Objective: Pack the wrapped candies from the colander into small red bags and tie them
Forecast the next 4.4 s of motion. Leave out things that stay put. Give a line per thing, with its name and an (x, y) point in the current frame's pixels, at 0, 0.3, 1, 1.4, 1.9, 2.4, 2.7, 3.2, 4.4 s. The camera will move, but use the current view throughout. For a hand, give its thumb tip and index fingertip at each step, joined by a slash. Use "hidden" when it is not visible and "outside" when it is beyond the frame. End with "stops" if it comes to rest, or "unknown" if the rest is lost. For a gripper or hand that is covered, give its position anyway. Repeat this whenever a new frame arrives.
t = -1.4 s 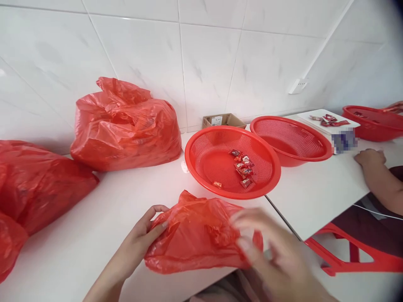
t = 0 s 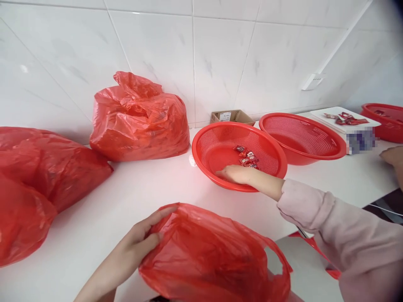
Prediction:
small red plastic bag: (213, 256) (208, 232) (207, 232) (206, 225) (205, 226) (206, 223) (207, 224) (206, 224) (206, 231)
small red and gold candy: hidden (213, 184) (207, 221) (207, 221) (207, 221) (207, 221) (207, 221) (207, 221) hidden
dark red wrapped candy: (240, 149) (240, 149) (237, 149) (210, 166) (185, 222) stops
small red and gold candy: hidden hidden hidden hidden hidden (218, 153) (194, 222) (194, 222) hidden
red date candy packet: hidden hidden hidden hidden hidden hidden (244, 161) (247, 162) (201, 230)
left hand: (166, 231)/(178, 207) (170, 216)/(173, 193) (170, 219)/(169, 194) (168, 214)/(166, 191) (167, 216)/(166, 192) (167, 216)/(166, 191) (167, 217)/(166, 192) (168, 216)/(165, 192) (168, 223)/(164, 196)

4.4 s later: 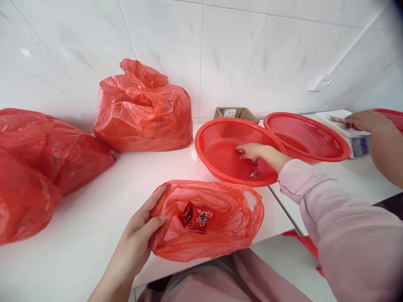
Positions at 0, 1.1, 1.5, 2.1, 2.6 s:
red wrapped candy: (242, 152) (194, 234) stops
red candy packet with white print: hidden hidden (231, 158) (200, 205) (200, 205)
small red and white candy: (254, 174) (254, 174) (254, 174) (254, 174) (239, 157)
right hand: (241, 158)/(237, 152) (248, 163)/(241, 154) (236, 156)/(229, 151) (245, 173)/(237, 165) (237, 157)/(233, 158)

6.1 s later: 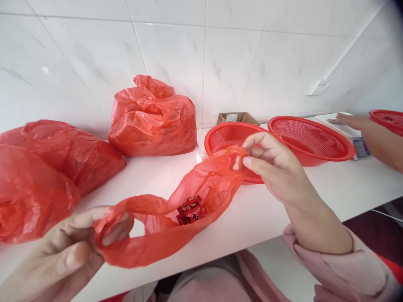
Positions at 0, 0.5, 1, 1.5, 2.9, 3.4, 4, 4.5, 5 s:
small red plastic bag: (183, 216) (173, 224) (197, 220) (180, 205) (183, 210) (191, 222) (190, 226) (188, 231) (188, 224)
right hand: (246, 157)/(248, 152) (240, 145)/(235, 145) (175, 182)/(166, 192) (204, 189)/(203, 188) (212, 189)/(210, 192) (204, 181)/(199, 182) (194, 207)/(189, 206) (194, 206)/(194, 210) (220, 196)/(232, 208)

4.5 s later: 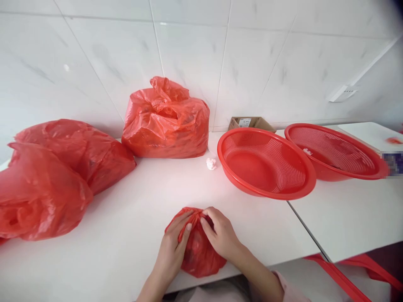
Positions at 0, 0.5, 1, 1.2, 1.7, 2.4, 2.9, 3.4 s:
small red plastic bag: (198, 243) (200, 238) (198, 248) (197, 249) (197, 213) (202, 222) (202, 215) (184, 218)
left hand: (188, 224)/(193, 213) (155, 232)/(148, 255) (190, 207)/(200, 198) (209, 210)/(212, 217) (189, 185)/(200, 188) (199, 207)/(192, 201) (190, 198)/(181, 200) (185, 199)/(190, 197)
right hand: (206, 217)/(205, 221) (234, 209)/(246, 223) (205, 195)/(213, 190) (188, 186)/(192, 178) (223, 179)/(222, 180) (197, 209)/(192, 192) (210, 218)/(197, 213) (200, 200)/(192, 202)

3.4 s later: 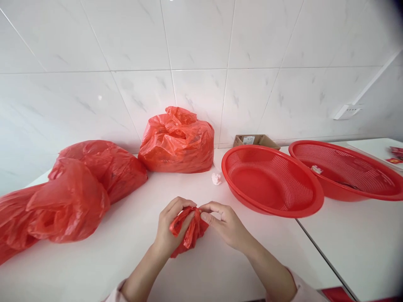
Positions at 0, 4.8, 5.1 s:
red bag holding spare bags: (68, 203) (79, 198) (119, 204)
left hand: (190, 210)/(195, 208) (94, 193)/(49, 178) unknown

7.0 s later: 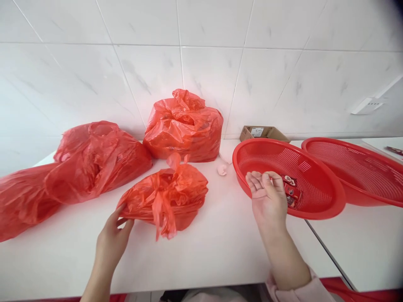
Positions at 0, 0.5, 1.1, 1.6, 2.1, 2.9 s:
red bag holding spare bags: (167, 197) (164, 194) (136, 193) (137, 203) stops
small red plastic bag: (167, 206) (177, 220) (220, 204) (219, 206) (198, 211) (225, 181)
left hand: (136, 213)/(127, 203) (165, 208)/(173, 194) (150, 197)/(148, 192) (206, 215)/(206, 196) (187, 193)/(183, 187) (161, 186)/(157, 181)
right hand: (261, 175)/(262, 176) (193, 218)/(181, 221) (261, 170)/(260, 171) (251, 179)/(251, 171) (234, 200)/(227, 198) (258, 187)/(251, 156)

